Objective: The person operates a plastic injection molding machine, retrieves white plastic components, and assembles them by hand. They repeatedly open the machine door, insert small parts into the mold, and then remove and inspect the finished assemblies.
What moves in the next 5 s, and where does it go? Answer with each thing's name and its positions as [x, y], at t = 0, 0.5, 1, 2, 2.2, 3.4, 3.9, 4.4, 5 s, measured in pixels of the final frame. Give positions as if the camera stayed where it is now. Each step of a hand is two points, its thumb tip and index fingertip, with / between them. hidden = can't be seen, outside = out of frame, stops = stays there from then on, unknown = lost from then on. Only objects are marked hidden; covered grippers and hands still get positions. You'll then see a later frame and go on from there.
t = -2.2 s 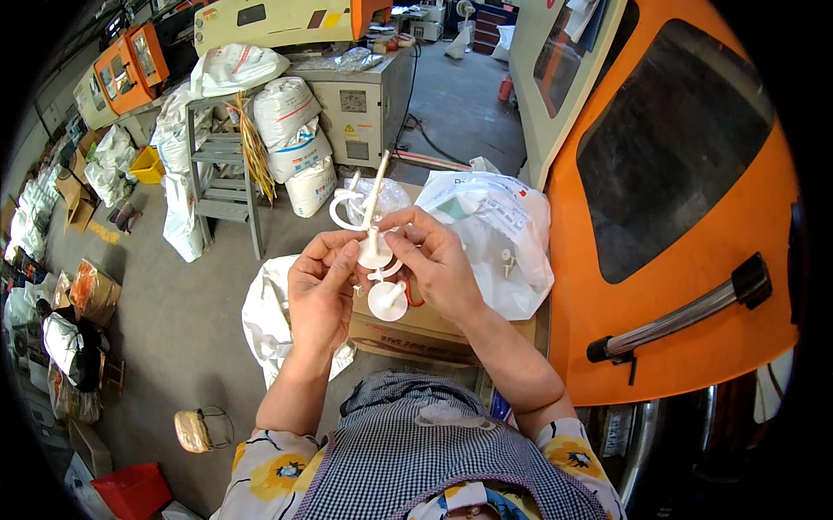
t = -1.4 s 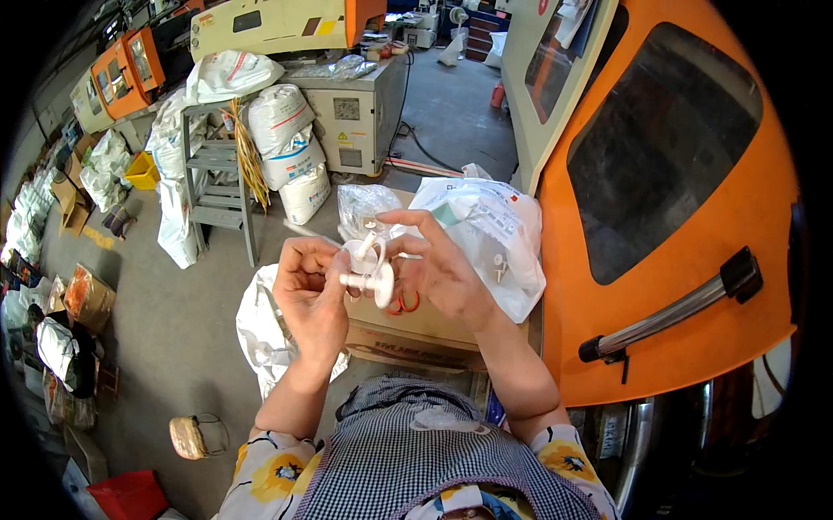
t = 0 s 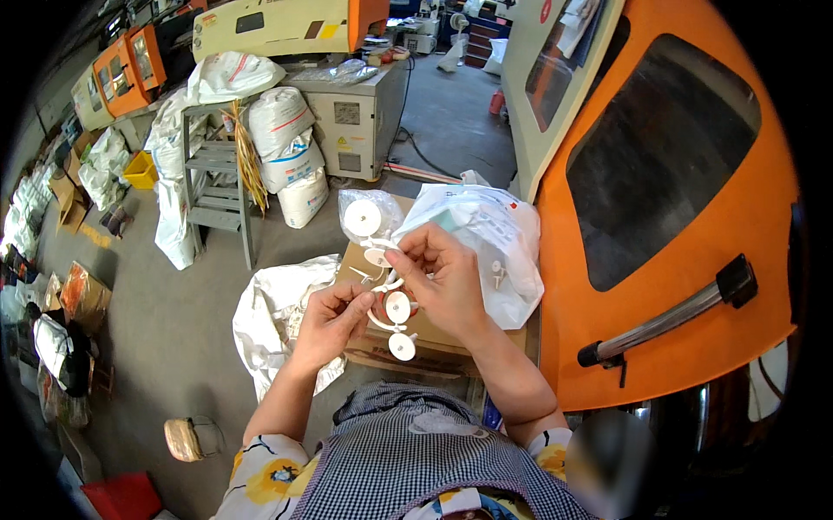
white S-shaped plastic runner: [379, 287] [356, 301] [351, 302] [365, 293] [368, 287] [322, 302] [323, 294] [342, 277] [382, 279]
white plastic disc with stem: [363, 217] [337, 234] [345, 238] [454, 256] stops
white plastic disc with stem: [377, 257] [358, 271] [353, 271] [381, 275] [381, 263] [317, 275] [326, 265] [350, 244] [389, 249]
white plastic disc with stem: [397, 307] [369, 318] [361, 322] [375, 307] [377, 305] [340, 321] [345, 318] [353, 306] [378, 305]
white plastic disc with stem: [401, 346] [367, 355] [356, 358] [369, 339] [371, 336] [341, 366] [343, 364] [340, 351] [355, 345]
left hand: [368, 292]/[374, 304] [344, 308]/[348, 316] [337, 310]/[340, 319] [363, 309]/[357, 304] [362, 293]/[358, 301] [315, 312]/[319, 317] [318, 299]/[326, 309] [327, 279]/[340, 296] [371, 289]/[380, 295]
right hand: [392, 254]/[403, 256] [334, 243]/[348, 218] [360, 215]/[350, 219] [457, 253]/[452, 263] [468, 246]/[472, 252] [325, 286]/[292, 264] [338, 279]/[312, 250] [380, 254]/[382, 245] [411, 269]/[405, 255]

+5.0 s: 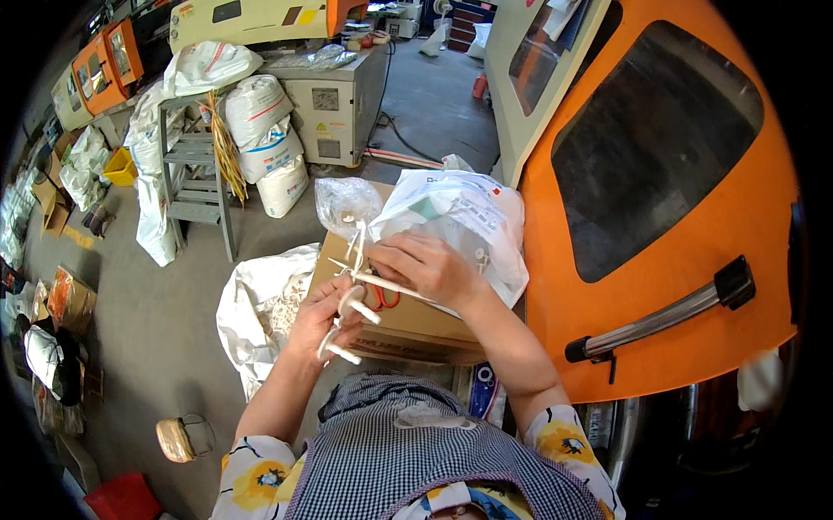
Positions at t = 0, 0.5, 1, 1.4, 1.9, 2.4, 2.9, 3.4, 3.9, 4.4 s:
white S-shaped plastic runner: [357, 276] [370, 291] [380, 296] [379, 299] [363, 300] [361, 295] [343, 276] [365, 271] [366, 269] [370, 258]
white plastic disc with stem: [362, 244] [386, 264] [400, 264] [422, 283] [406, 284] [406, 277] [432, 238] [439, 254] stops
white plastic disc with stem: [353, 303] [367, 319] [384, 323] hidden hidden hidden hidden [375, 293] [394, 298] [392, 292]
white plastic disc with stem: [331, 346] [340, 359] [366, 363] hidden hidden hidden hidden [367, 328] [383, 320] [384, 321]
left hand: [345, 286]/[354, 292] [362, 292]/[373, 303] [368, 297]/[376, 313] [362, 316]/[370, 303] [345, 313]/[346, 307] [343, 312]/[348, 302] [334, 294]/[336, 288] [349, 277]/[352, 287] [349, 278]/[353, 282] [355, 270]/[361, 274]
right hand: [386, 264]/[379, 250] [394, 279]/[391, 256] [412, 266]/[410, 258] [412, 276]/[428, 283] [400, 272]/[401, 288] [403, 269]/[407, 288] [421, 242]/[423, 246] [389, 288]/[382, 276] [421, 315]/[411, 295] [408, 292]/[408, 283]

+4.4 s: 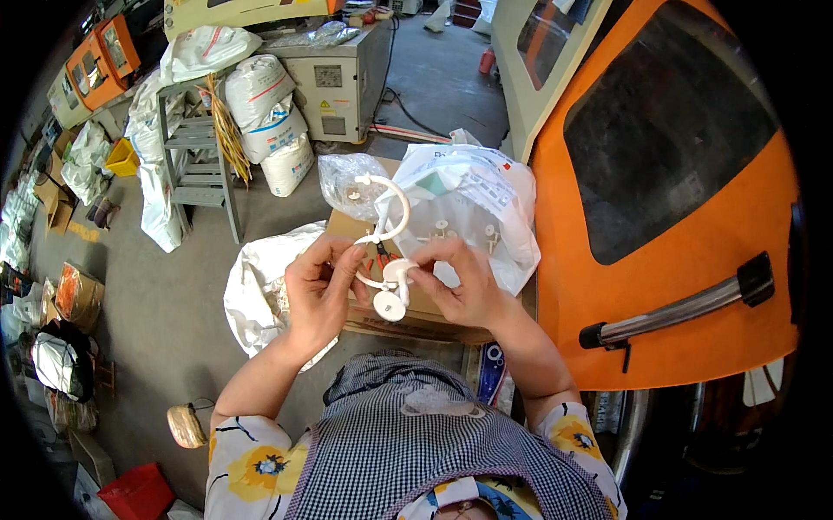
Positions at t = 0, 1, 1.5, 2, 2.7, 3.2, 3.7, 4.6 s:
white S-shaped plastic runner: [374, 238] [337, 218] [318, 221] [300, 228] [293, 232] [342, 261] [384, 330] hidden
white plastic disc with stem: [389, 305] [392, 263] [377, 273] [371, 279] [358, 280] [396, 280] [416, 297] hidden
left hand: [358, 252]/[365, 255] [333, 225]/[346, 235] [309, 238]/[325, 243] [293, 253]/[308, 253] [285, 249]/[304, 250] [345, 274]/[356, 276] [358, 341]/[364, 323] [451, 361]/[450, 354]
right hand: [415, 274]/[415, 264] [426, 234]/[432, 213] [393, 277]/[392, 261] [397, 291]/[392, 276] [380, 291]/[362, 286] [401, 284]/[392, 259] [421, 287]/[423, 307] [491, 350]/[493, 341]

